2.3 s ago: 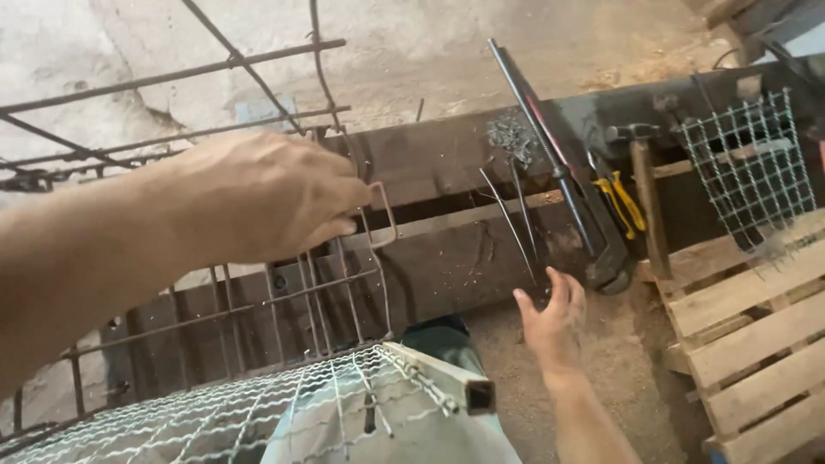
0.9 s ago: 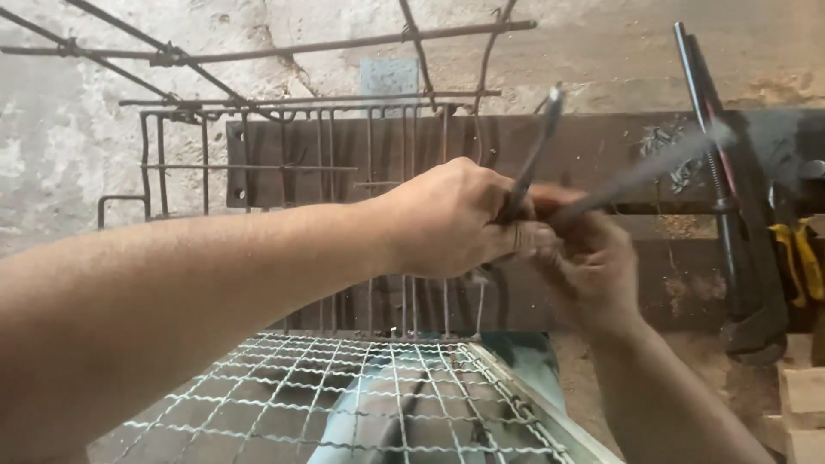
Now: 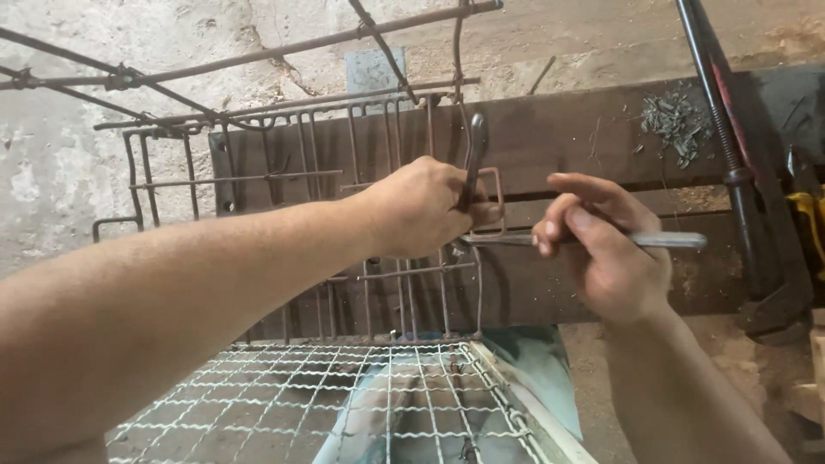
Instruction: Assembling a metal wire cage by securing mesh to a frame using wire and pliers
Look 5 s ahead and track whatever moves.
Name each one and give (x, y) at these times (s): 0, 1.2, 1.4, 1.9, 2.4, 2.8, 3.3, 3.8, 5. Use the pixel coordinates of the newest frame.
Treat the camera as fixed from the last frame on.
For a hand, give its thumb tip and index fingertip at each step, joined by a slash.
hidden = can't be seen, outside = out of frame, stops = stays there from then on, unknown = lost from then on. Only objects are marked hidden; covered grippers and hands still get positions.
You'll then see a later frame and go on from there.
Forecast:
long-handled steel pincers: (522, 226) (545, 258) (540, 263) (531, 264) (528, 269) (523, 263) (487, 271) (472, 271) (364, 277)
left hand: (484, 217)/(478, 230) (483, 249)/(491, 250) (484, 262)/(484, 261) (485, 258)/(486, 263) (462, 267)/(471, 278) (489, 263)/(470, 275) (413, 286)/(407, 281) (391, 287)/(397, 278) (344, 276)/(344, 278)
right hand: (575, 210)/(555, 187) (561, 281)/(543, 246) (555, 283)/(536, 253) (548, 281)/(530, 251) (537, 275)/(517, 248) (513, 258)/(480, 225) (448, 276)/(424, 256) (424, 280)/(399, 266) (313, 289)/(311, 286)

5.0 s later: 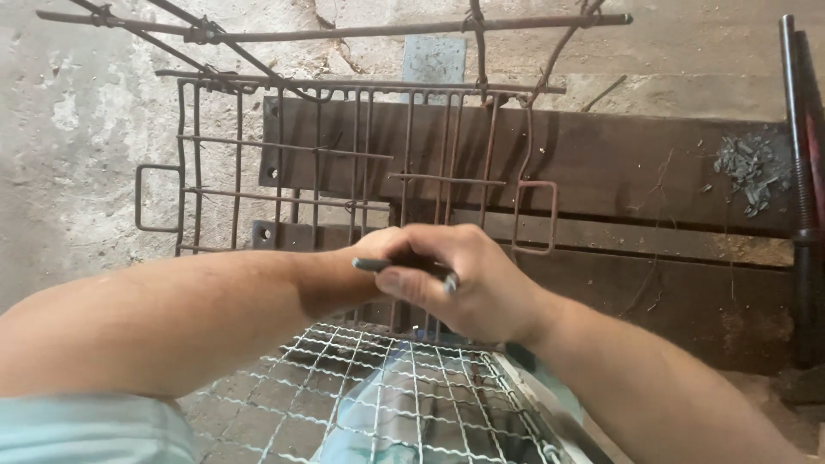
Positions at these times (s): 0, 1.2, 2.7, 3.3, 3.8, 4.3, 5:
long-handled steel pincers: (412, 272) (339, 270) (503, 354) (514, 358) (548, 368) (512, 309) (545, 319)
left hand: (385, 266)/(384, 268) (429, 280)/(423, 277) (491, 443)/(577, 319) (537, 398)/(555, 312) (598, 389)/(609, 377) (508, 248)/(494, 249) (427, 317)/(415, 310)
right hand: (379, 282)/(374, 278) (311, 276)/(310, 265) (511, 397)/(455, 344) (495, 400)/(464, 310) (472, 352)/(458, 300) (487, 358)/(488, 332) (495, 347)/(499, 314)

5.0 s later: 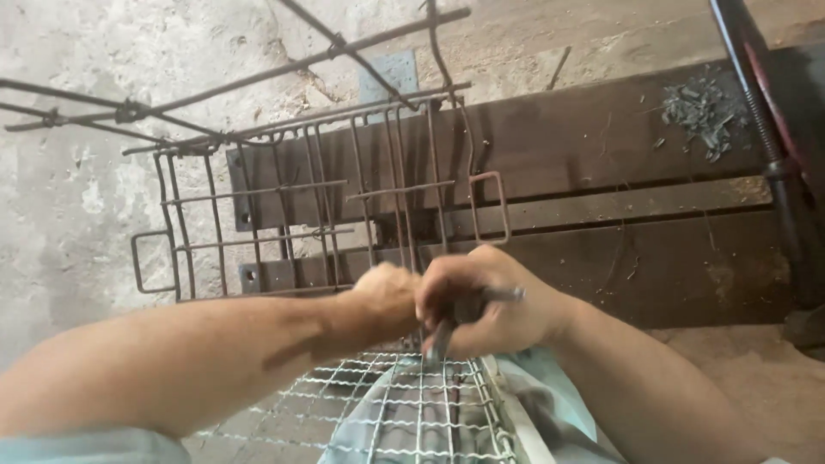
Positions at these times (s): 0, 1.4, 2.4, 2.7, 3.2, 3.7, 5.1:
long-handled steel pincers: (462, 312) (444, 296) (392, 302) (352, 309) (344, 309) (344, 301) (308, 308)
left hand: (409, 327)/(396, 323) (402, 292)/(387, 297) (399, 295)/(396, 294) (402, 298)/(389, 287) (388, 297)/(385, 285) (369, 277)/(363, 281) (373, 291)/(385, 268)
right hand: (416, 348)/(417, 315) (410, 301)/(432, 220) (379, 329)/(353, 324) (341, 329)/(327, 324) (330, 330)/(322, 330) (322, 323)/(322, 321) (288, 311)/(289, 316)

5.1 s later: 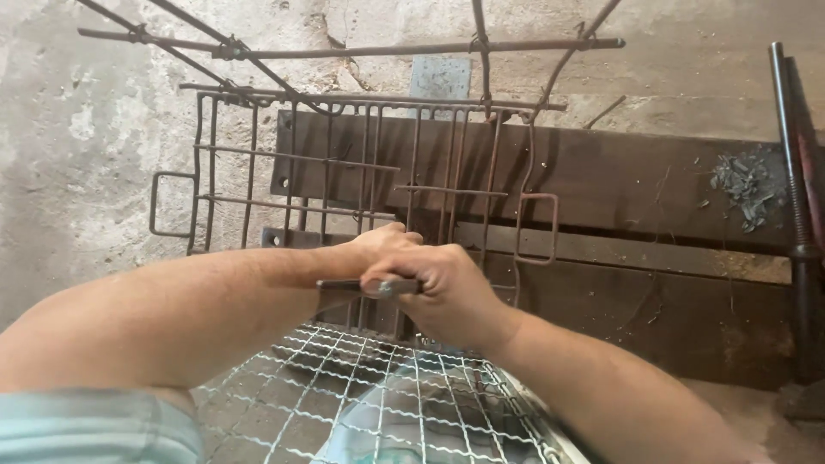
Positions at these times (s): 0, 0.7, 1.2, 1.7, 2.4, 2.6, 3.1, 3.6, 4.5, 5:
long-handled steel pincers: (387, 286) (443, 313) (460, 318) (483, 287) (526, 264) (523, 300) (508, 343) (510, 358) (482, 361) (551, 321)
left hand: (401, 284)/(416, 264) (410, 285)/(414, 278) (415, 282)/(406, 280) (430, 302)/(417, 297) (437, 292)/(429, 295) (436, 289)/(430, 294) (443, 303)/(433, 288) (437, 297)/(441, 287) (441, 297)/(438, 290) (430, 290)/(427, 283)
right hand: (367, 285)/(366, 290) (417, 310)/(431, 267) (441, 331)/(419, 296) (441, 286)/(459, 263) (485, 258)/(505, 239) (475, 298)/(486, 280) (464, 337)/(453, 310) (506, 382)/(466, 367) (457, 387)/(481, 382) (557, 275)/(487, 288)

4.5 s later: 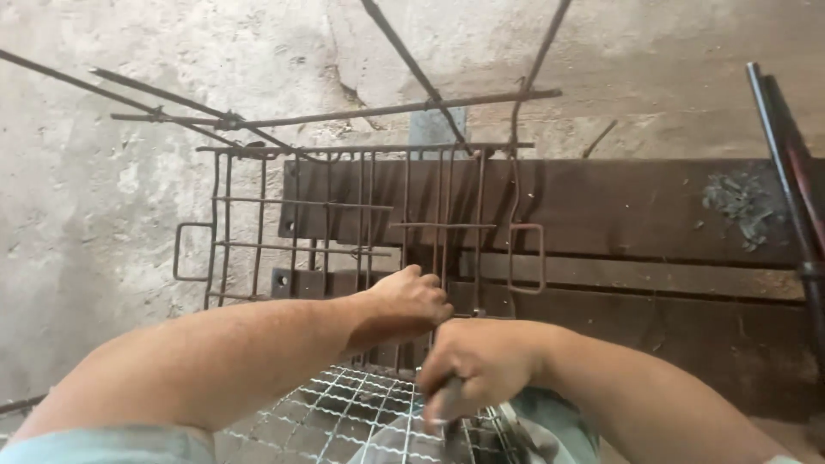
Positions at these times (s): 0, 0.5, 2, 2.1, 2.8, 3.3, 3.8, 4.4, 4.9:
long-handled steel pincers: (454, 393) (504, 350) (538, 283) (541, 280) (621, 232) (678, 339) (685, 395) (653, 404) (643, 383)
left hand: (433, 329)/(431, 321) (425, 322)/(422, 316) (428, 323)/(432, 311) (430, 323)/(433, 312) (430, 310)/(421, 320) (426, 330)/(434, 311) (439, 307)/(437, 283) (383, 352)/(377, 311) unknown
right hand: (428, 419)/(454, 413) (502, 308)/(450, 321) (633, 238)/(589, 239) (644, 243)/(601, 240) (824, 196)/(789, 201) outside outside/(782, 378) (789, 385)/(746, 371) (741, 373)/(720, 377)

